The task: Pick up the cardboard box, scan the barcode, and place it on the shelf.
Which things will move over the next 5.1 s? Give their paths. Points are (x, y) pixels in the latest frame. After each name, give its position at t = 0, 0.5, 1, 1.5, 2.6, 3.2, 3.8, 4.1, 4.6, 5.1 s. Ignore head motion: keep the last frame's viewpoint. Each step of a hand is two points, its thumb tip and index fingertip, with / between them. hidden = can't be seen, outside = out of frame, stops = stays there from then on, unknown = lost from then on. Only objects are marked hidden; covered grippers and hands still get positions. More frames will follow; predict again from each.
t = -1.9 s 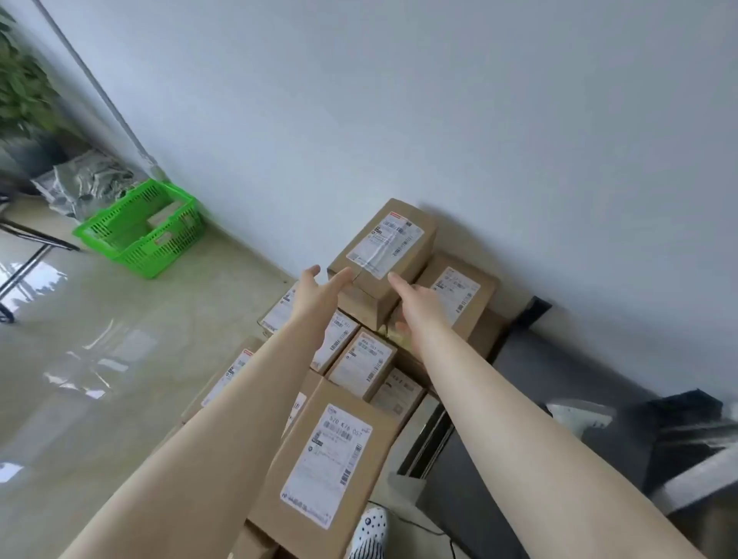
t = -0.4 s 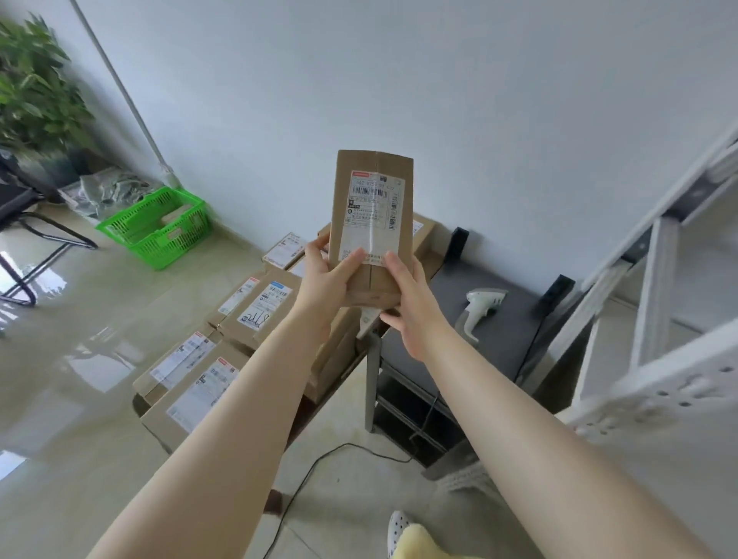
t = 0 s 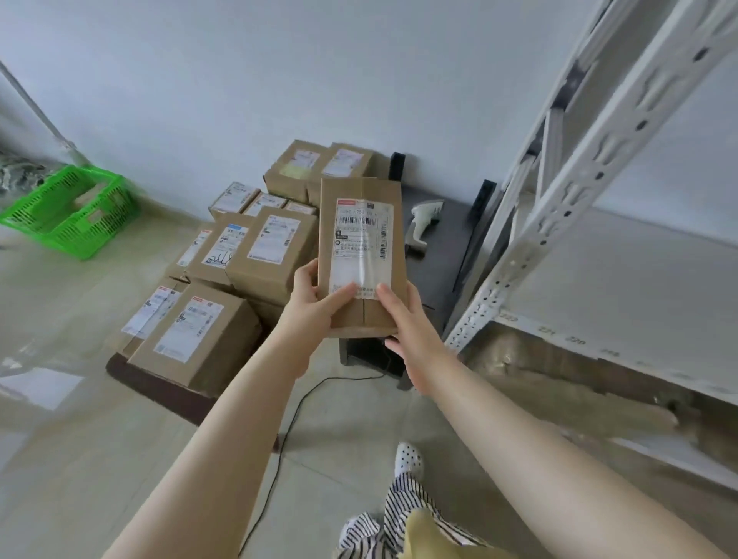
tall cardboard box with red-marked label: (362, 256) (530, 382) outside (720, 429) (376, 194) (352, 152) (335, 154) (345, 144) (349, 146) (351, 140)
gray handheld barcode scanner: (421, 221) (421, 221) (421, 221) (421, 221) (421, 221) (428, 212) (434, 217) (397, 150) (388, 146) (399, 145)
left hand: (356, 283)/(328, 261) (530, 413)/(488, 376) outside outside/(674, 419) (380, 194)/(354, 199) (350, 155)/(323, 156) (332, 159)/(310, 162) (346, 149)/(319, 152) (356, 151)/(327, 152) (346, 145)/(327, 144)
right hand: (376, 284)/(388, 271) (551, 423)/(548, 404) outside outside/(722, 450) (391, 198)/(393, 211) (404, 179)/(415, 193) (415, 203)/(429, 209) (396, 115)/(379, 127) (384, 108)/(370, 128) (401, 123)/(394, 136)

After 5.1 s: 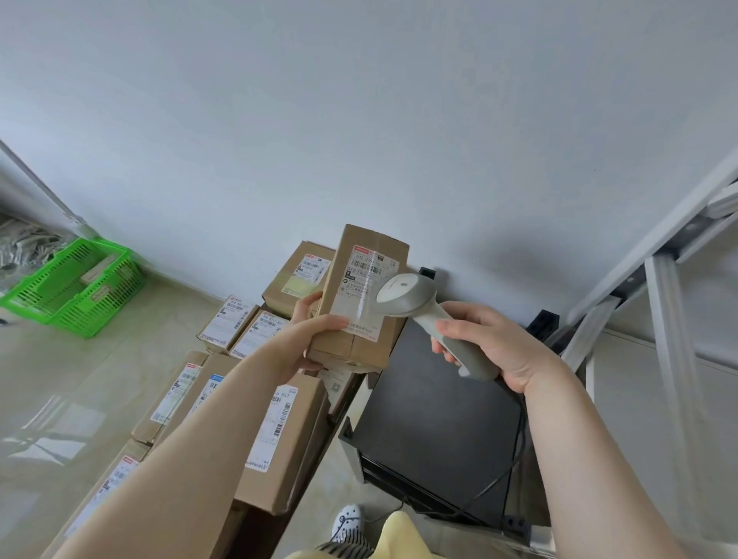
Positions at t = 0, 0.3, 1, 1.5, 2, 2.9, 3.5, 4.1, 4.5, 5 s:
tall cardboard box with red-marked label: (361, 297) (346, 290) (330, 287) (347, 305) (371, 327) outside outside hidden hidden hidden
gray handheld barcode scanner: (429, 317) (429, 316) (449, 301) (460, 357) (452, 361) (443, 357) stops
left hand: (352, 325)/(329, 295) (333, 319)/(319, 286) (319, 314)/(298, 285) (338, 342)/(316, 313) (366, 369)/(335, 334) outside outside outside outside unknown
right hand: (434, 325)/(424, 331) (435, 327)/(419, 326) (440, 301)/(438, 308) (447, 359)/(465, 364) (452, 363)/(473, 365) outside outside outside unknown

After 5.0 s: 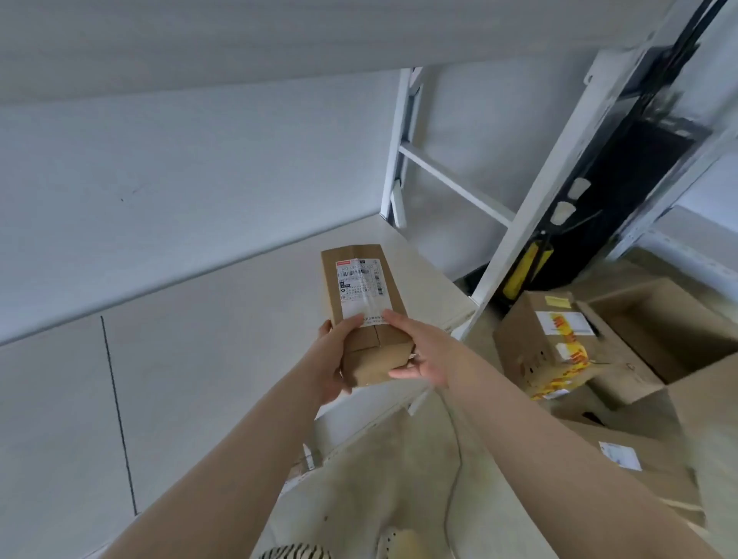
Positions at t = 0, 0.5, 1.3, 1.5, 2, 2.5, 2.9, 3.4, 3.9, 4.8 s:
tall cardboard box with red-marked label: (366, 311) (396, 249) (398, 207) (397, 202) (398, 198) (405, 192) (402, 198) hidden hidden hidden
left hand: (364, 318)/(354, 321) (405, 263)/(389, 269) (400, 217)/(394, 220) (398, 212)/(392, 215) (390, 210)/(384, 211) (370, 223)/(372, 230) (262, 302)/(263, 297) outside outside unknown
right hand: (379, 313)/(382, 326) (412, 248)/(414, 262) (409, 208)/(408, 223) (407, 204)/(405, 218) (403, 202)/(403, 215) (418, 191)/(423, 191) (305, 249)/(299, 262) outside outside unknown

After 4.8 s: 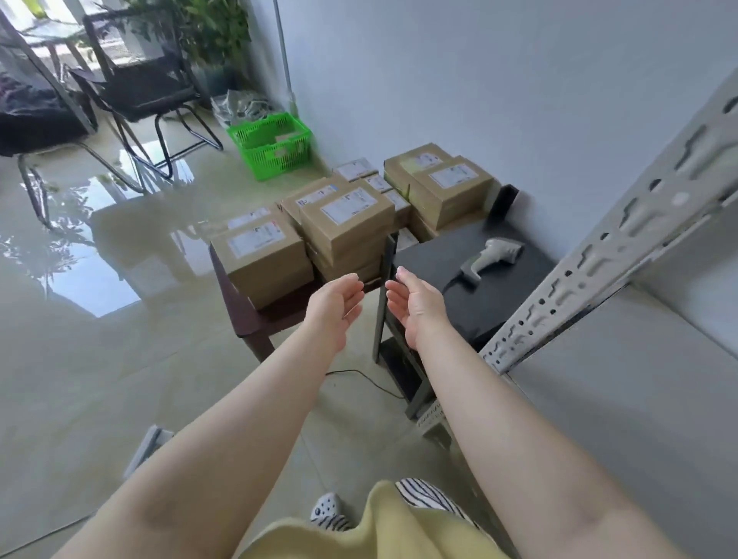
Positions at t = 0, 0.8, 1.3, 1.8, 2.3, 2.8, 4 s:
wide cardboard box with white label: (451, 189) (451, 189) (454, 191) (455, 181) (458, 169) (435, 172) (413, 164)
gray handheld barcode scanner: (491, 257) (491, 257) (491, 257) (491, 257) (491, 257) (493, 258) (460, 146)
left hand: (357, 279)/(358, 280) (401, 153)/(397, 156) (431, 171)/(420, 172) (431, 162)/(420, 163) (440, 149)/(430, 152) (423, 155)/(410, 154) (393, 147)/(398, 144)
right hand: (397, 271)/(394, 278) (438, 186)/(438, 199) (449, 190)/(453, 211) (455, 177)/(462, 194) (463, 168)/(467, 179) (471, 251)/(499, 263) (460, 141)/(459, 153)

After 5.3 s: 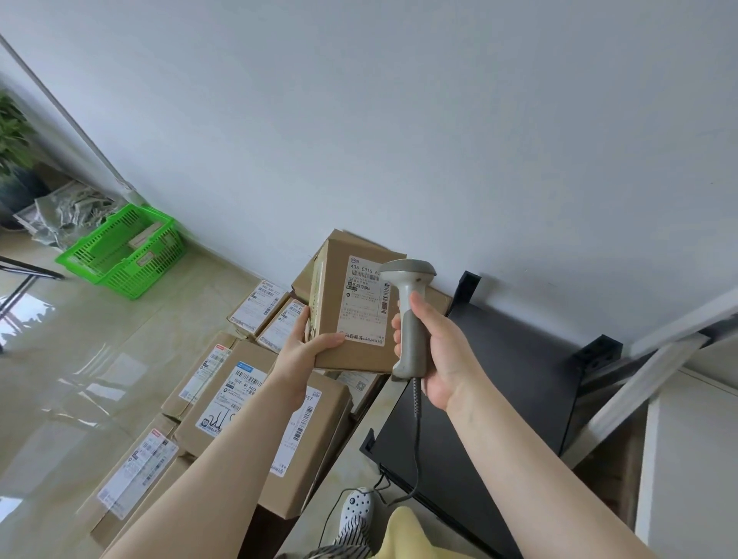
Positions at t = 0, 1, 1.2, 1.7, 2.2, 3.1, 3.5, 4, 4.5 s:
wide cardboard box with white label: (356, 305) (406, 338) (406, 355) outside outside hidden hidden hidden hidden
gray handheld barcode scanner: (411, 309) (491, 383) (492, 374) (492, 374) (492, 374) (492, 374) (492, 374) hidden hidden
left hand: (347, 338)/(317, 304) (388, 379)/(364, 332) (386, 395)/(369, 344) outside/(354, 503) outside outside outside unknown
right hand: (407, 294)/(393, 315) (482, 385)/(502, 396) (484, 359)/(488, 370) (425, 558)/(421, 517) outside outside unknown

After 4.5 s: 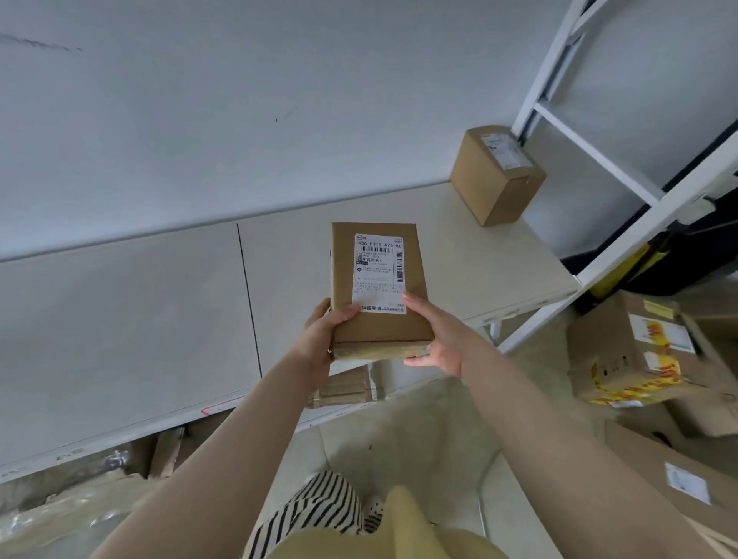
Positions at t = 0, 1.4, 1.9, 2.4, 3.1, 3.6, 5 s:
wide cardboard box with white label: (379, 288) (469, 178) (474, 169) (472, 168) (477, 166) (472, 173) hidden
left hand: (363, 308)/(356, 298) (451, 197)/(424, 197) (450, 188)/(433, 186) (450, 189)/(433, 186) (448, 182)/(424, 193) (374, 255)/(379, 253) outside
right hand: (398, 304)/(403, 302) (489, 191)/(523, 216) (476, 184)/(472, 205) (475, 183)/(474, 198) (476, 185)/(474, 202) (418, 221)/(413, 232) outside

